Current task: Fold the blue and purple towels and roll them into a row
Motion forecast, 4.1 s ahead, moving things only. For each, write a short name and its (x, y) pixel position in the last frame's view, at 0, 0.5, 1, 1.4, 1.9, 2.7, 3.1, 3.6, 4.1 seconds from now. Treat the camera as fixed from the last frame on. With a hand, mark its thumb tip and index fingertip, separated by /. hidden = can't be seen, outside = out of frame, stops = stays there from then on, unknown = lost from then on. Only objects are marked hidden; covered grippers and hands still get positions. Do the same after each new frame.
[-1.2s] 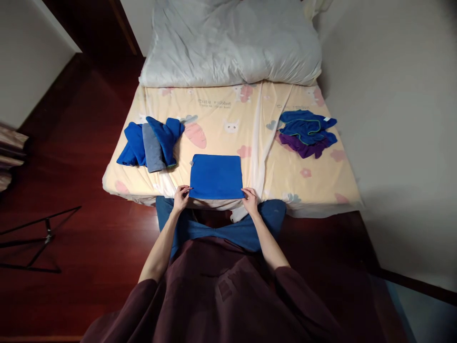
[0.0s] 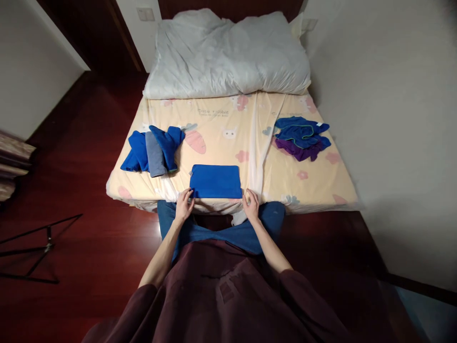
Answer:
left hand: (194, 198)/(194, 190) (194, 198)/(201, 187) (190, 203)/(198, 193) (190, 195)/(191, 190) (189, 193)/(188, 192) (198, 200)/(201, 187) (192, 197)/(199, 186) (190, 199)/(194, 190) (192, 183)/(190, 181)
right hand: (244, 196)/(244, 189) (235, 197)/(231, 188) (239, 201)/(233, 194) (239, 196)/(238, 193) (239, 189)/(241, 189) (232, 197)/(228, 188) (239, 195)/(232, 185) (240, 196)/(237, 189) (238, 182)/(239, 185)

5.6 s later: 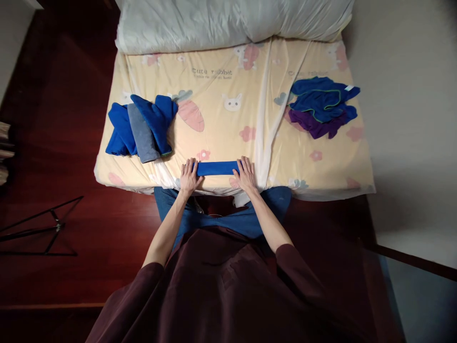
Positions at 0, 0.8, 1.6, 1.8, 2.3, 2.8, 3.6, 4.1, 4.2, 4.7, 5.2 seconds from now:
plain blue towel: (217, 169) (219, 167) (191, 133) (190, 134) (185, 131) (182, 132) (173, 120) stops
left hand: (203, 176)/(197, 161) (195, 176)/(197, 167) (186, 154)/(175, 144) (184, 154)/(182, 142) (182, 151)/(178, 146) (181, 149)/(177, 143) (198, 203)/(203, 204) (225, 208)/(227, 210) (227, 220)/(228, 224) (227, 190)/(230, 194) (222, 198)/(225, 202)
right hand: (235, 170)/(237, 160) (235, 161)/(239, 167) (161, 130)/(163, 123) (163, 132)/(164, 123) (160, 125)/(160, 117) (155, 124)/(154, 114) (263, 195)/(262, 197) (265, 197)/(263, 198) (262, 198)/(262, 200) (306, 132)/(303, 128) (327, 101)/(328, 92)

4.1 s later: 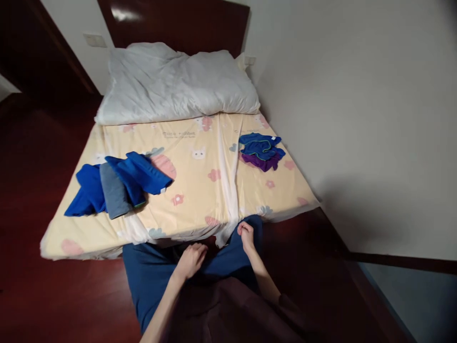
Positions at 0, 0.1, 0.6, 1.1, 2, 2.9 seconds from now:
blue towel with green trim: (260, 147) (260, 147) (260, 147) (257, 143) (211, 178) (229, 179)
left hand: (205, 251)/(209, 254) (210, 266)/(212, 271) (206, 232)/(209, 235) (202, 241)/(206, 245) (221, 233)/(195, 198) (189, 213)/(190, 211)
right hand: (241, 231)/(240, 232) (239, 232)/(239, 234) (258, 170)/(255, 168) (264, 149)/(263, 144) (228, 140)/(216, 114) (238, 127)/(239, 120)

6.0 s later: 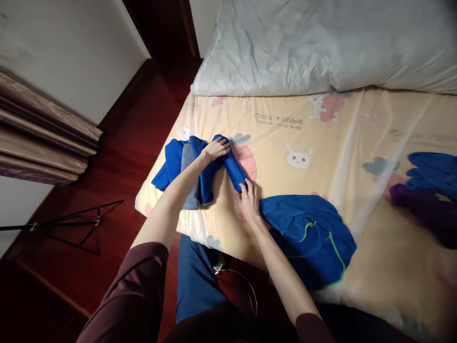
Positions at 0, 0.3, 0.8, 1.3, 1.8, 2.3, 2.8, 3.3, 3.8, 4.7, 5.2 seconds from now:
plain blue towel: (233, 166) (217, 156) (219, 147) stops
blue towel with green trim: (308, 236) (308, 236) (308, 236) (308, 236) (314, 237) (346, 311) outside outside hidden hidden outside
right hand: (240, 193)/(238, 184) (218, 186)/(212, 179) (167, 191)/(164, 191) (333, 272)/(337, 260) (343, 274)/(339, 267) outside outside unknown

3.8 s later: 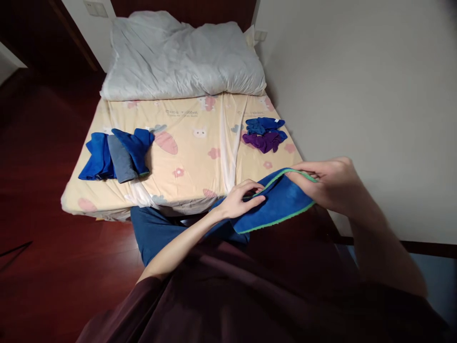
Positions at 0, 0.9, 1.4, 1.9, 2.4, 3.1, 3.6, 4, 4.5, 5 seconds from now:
blue towel with green trim: (275, 201) (247, 184) (217, 181) (204, 136) (207, 146) (206, 166) (205, 173) (206, 169) (205, 165) (205, 165)
left hand: (266, 197)/(264, 192) (166, 192)/(166, 193) unknown
right hand: (289, 169)/(284, 177) (316, 150)/(311, 149) (310, 162)/(306, 164) (279, 114)/(282, 117) (265, 161)/(263, 158) (247, 161)/(243, 158) (237, 148)/(240, 148) (241, 141)/(243, 142) (212, 147)/(212, 140) (230, 145)/(235, 140)

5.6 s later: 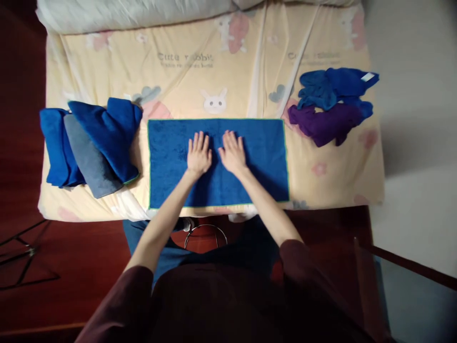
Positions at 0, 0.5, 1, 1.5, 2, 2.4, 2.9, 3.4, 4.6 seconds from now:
left hand: (211, 150)/(207, 134) (172, 161)/(163, 147) (198, 193)/(193, 178) (166, 196)/(153, 185) (165, 226)/(160, 211) (172, 240)/(176, 235) (173, 241)/(177, 237) (178, 233)/(184, 227) (222, 122)/(218, 128)
right hand: (223, 148)/(226, 133) (270, 158)/(275, 146) (238, 189)/(242, 175) (271, 186)/(282, 176) (270, 212)/(270, 202) (220, 223)/(220, 219) (219, 208)/(221, 209) (220, 207)/(219, 207) (220, 206)/(217, 203)

